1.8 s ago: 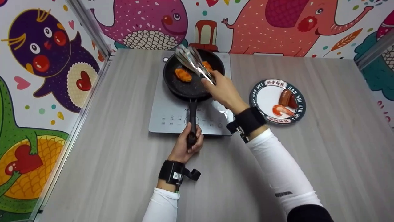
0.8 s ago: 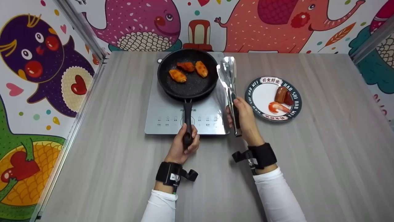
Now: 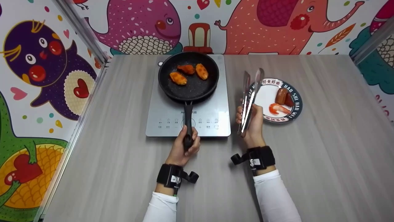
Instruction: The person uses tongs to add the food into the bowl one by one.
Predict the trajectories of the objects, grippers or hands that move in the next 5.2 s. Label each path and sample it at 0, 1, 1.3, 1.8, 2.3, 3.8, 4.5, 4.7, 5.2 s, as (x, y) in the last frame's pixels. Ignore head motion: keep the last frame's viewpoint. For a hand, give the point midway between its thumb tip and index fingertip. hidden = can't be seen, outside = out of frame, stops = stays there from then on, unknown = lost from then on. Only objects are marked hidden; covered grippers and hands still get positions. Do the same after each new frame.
metal tongs: (249, 101) (270, 109) (271, 109) (272, 109) (270, 106) (268, 95) (228, 100) (221, 103) (219, 106)
brown rectangular meat piece: (281, 96) (281, 96) (281, 96) (279, 95) (278, 87) (278, 62) (221, 60) (212, 65) (207, 70)
right hand: (246, 105) (269, 107) (270, 107) (270, 107) (268, 107) (264, 99) (229, 107) (223, 108) (220, 111)

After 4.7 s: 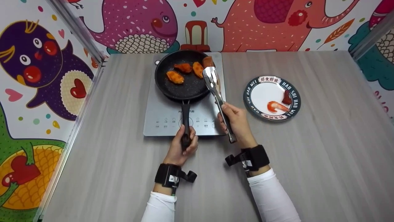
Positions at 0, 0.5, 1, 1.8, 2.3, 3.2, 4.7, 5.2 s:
metal tongs: (219, 102) (216, 105) (216, 105) (220, 96) (219, 86) (217, 83) (222, 79) (233, 91)
brown rectangular meat piece: (208, 63) (203, 68) (204, 70) (195, 69) (191, 76) (187, 79) (189, 82) (189, 82)
right hand: (220, 107) (217, 110) (217, 111) (221, 103) (222, 93) (218, 88) (227, 87) (236, 101)

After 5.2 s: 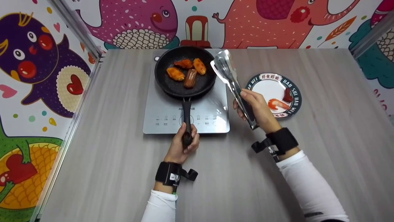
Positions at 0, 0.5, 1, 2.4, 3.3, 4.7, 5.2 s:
metal tongs: (235, 88) (251, 97) (258, 100) (281, 110) (277, 109) (257, 98) (230, 105)
dark red meat piece: (288, 95) (288, 95) (288, 95) (288, 95) (283, 93) (266, 61) (230, 65)
right hand: (238, 99) (251, 103) (258, 105) (280, 110) (277, 109) (255, 103) (232, 112)

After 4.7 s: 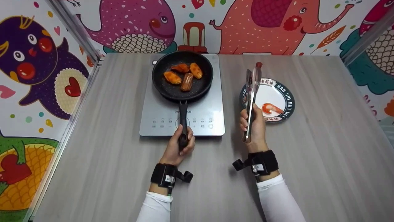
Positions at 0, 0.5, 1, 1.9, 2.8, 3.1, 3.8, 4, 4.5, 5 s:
metal tongs: (251, 102) (225, 108) (217, 110) (196, 103) (182, 94) (179, 93) (176, 90) (176, 90) (181, 93) (190, 95)
dark red meat piece: (259, 66) (225, 70) (209, 72) (175, 75) (166, 85) (165, 84) (165, 84) (165, 84) (166, 86) (169, 88)
right hand: (249, 106) (226, 115) (217, 115) (197, 108) (189, 105) (186, 102) (185, 99) (185, 99) (193, 105) (197, 105)

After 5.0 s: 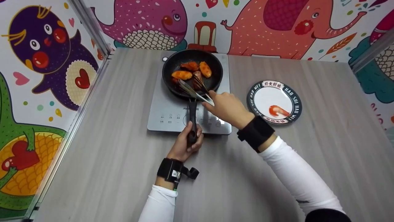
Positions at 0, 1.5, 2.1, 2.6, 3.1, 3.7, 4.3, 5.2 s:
metal tongs: (200, 93) (211, 103) (251, 97) (260, 106) (260, 110) (267, 114) (263, 113) (263, 111)
orange and white shrimp: (278, 110) (278, 110) (278, 110) (278, 110) (278, 110) (277, 107) (273, 99) (271, 94)
right hand: (206, 103) (217, 112) (249, 100) (258, 106) (259, 111) (265, 113) (263, 112) (263, 110)

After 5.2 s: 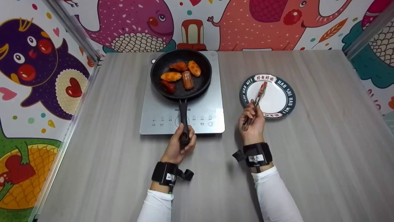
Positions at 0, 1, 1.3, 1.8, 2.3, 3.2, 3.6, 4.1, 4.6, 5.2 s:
metal tongs: (255, 106) (252, 100) (248, 96) (236, 93) (224, 94) (214, 94) (210, 94) (212, 83) (208, 79) (197, 82)
orange and white shrimp: (263, 88) (265, 72) (262, 65) (245, 59) (223, 62) (207, 67) (198, 71) (194, 70) (193, 78) (189, 83)
right hand: (255, 105) (253, 99) (248, 100) (234, 100) (223, 101) (219, 104) (215, 103) (219, 91) (218, 84) (203, 85)

